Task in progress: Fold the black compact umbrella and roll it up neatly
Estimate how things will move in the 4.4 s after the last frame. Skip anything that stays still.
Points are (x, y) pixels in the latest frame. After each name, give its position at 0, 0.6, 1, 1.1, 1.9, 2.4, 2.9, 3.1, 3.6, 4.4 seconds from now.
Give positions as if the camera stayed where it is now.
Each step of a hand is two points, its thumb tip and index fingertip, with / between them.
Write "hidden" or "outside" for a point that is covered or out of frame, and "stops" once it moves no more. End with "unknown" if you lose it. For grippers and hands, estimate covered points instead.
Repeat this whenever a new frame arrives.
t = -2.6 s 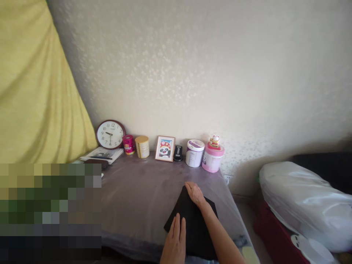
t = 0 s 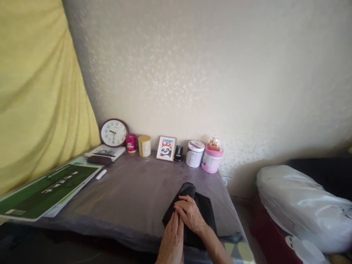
left hand: (175, 253)/(182, 216) (171, 238)/(182, 214) (171, 233)/(182, 214) (171, 234)/(181, 215) (173, 253)/(182, 215) (173, 253)/(182, 215) (174, 255)/(180, 216) (175, 254)/(180, 220) (173, 252)/(174, 214) (174, 250)/(183, 217)
right hand: (177, 206)/(172, 208) (182, 187)/(178, 190) (185, 182)/(181, 186) (187, 180)/(183, 185) (213, 197)/(211, 196) (208, 211)/(208, 211) (188, 195)/(187, 194) (182, 196)/(182, 193) (178, 198)/(178, 193) (180, 204)/(175, 203)

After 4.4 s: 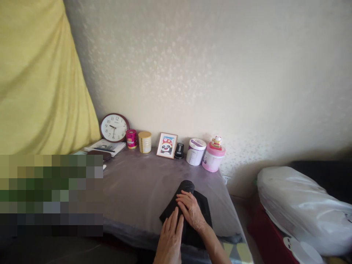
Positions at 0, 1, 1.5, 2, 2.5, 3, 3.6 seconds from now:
left hand: (173, 248)/(183, 215) (170, 253)/(179, 212) (171, 248)/(178, 211) (171, 251)/(178, 212) (172, 250)/(176, 218) (176, 248)/(179, 216) (169, 235)/(180, 211)
right hand: (180, 202)/(175, 201) (190, 191)/(187, 186) (208, 204)/(206, 205) (193, 191)/(192, 192) (182, 189)/(183, 185) (178, 192)/(175, 192) (179, 196)/(174, 197)

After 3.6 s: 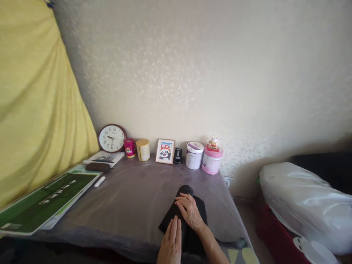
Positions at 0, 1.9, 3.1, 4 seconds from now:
left hand: (171, 246)/(181, 219) (172, 239)/(168, 215) (172, 255)/(173, 219) (177, 248)/(179, 218)
right hand: (178, 203)/(174, 204) (185, 227)/(182, 227) (181, 196)/(182, 193) (172, 203)/(168, 206)

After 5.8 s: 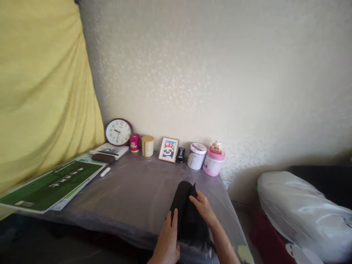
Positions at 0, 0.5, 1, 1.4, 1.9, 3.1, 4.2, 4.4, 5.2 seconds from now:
left hand: (171, 245)/(175, 211) (172, 245)/(174, 216) (171, 241)/(168, 208) (179, 230)/(178, 211) (175, 235)/(177, 213) (175, 240)/(173, 208) (171, 243)/(173, 209) unknown
right hand: (191, 196)/(189, 195) (178, 195)/(179, 190) (173, 195)/(172, 198) (173, 197)/(170, 202) (175, 200)/(171, 202) (205, 204)/(204, 204) (179, 192)/(180, 188) (178, 193)/(180, 189) (173, 198)/(169, 200)

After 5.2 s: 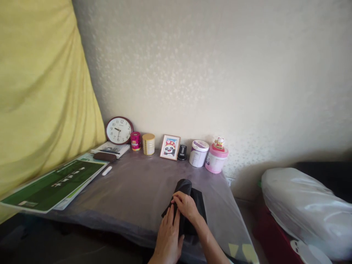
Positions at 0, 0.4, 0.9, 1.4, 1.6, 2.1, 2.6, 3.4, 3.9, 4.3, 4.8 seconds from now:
left hand: (178, 238)/(179, 209) (177, 239)/(177, 209) (174, 245)/(176, 209) (170, 239)/(175, 206) (170, 237)/(174, 206) (168, 231)/(170, 203) (169, 232)/(170, 204) (169, 237)/(171, 208) (171, 235)/(165, 206) (172, 230)/(174, 208) (168, 241)/(174, 210)
right hand: (176, 197)/(171, 198) (181, 194)/(177, 191) (185, 180)/(182, 179) (196, 197)/(192, 192) (205, 201)/(202, 196) (208, 207)/(204, 203) unknown

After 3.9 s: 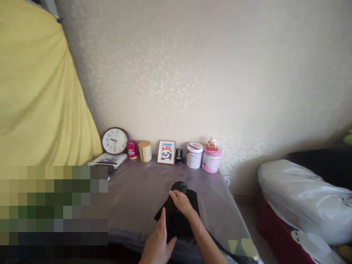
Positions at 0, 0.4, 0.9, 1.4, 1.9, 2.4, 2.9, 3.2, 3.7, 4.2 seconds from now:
left hand: (171, 238)/(164, 210) (171, 232)/(172, 211) (169, 244)/(173, 213) (167, 247)/(172, 211) (165, 244)/(171, 210) (165, 243)/(171, 210) (166, 241)/(172, 210) (165, 243)/(172, 210) (171, 246)/(172, 212) (168, 235)/(176, 247)
right hand: (171, 191)/(169, 197) (170, 191)/(167, 202) (171, 201)/(167, 205) (176, 186)/(172, 186) (182, 184)/(179, 182) (194, 186)/(192, 185) (198, 215)/(200, 221) (223, 217)/(223, 221) (175, 193)/(182, 186) (176, 194)/(182, 186)

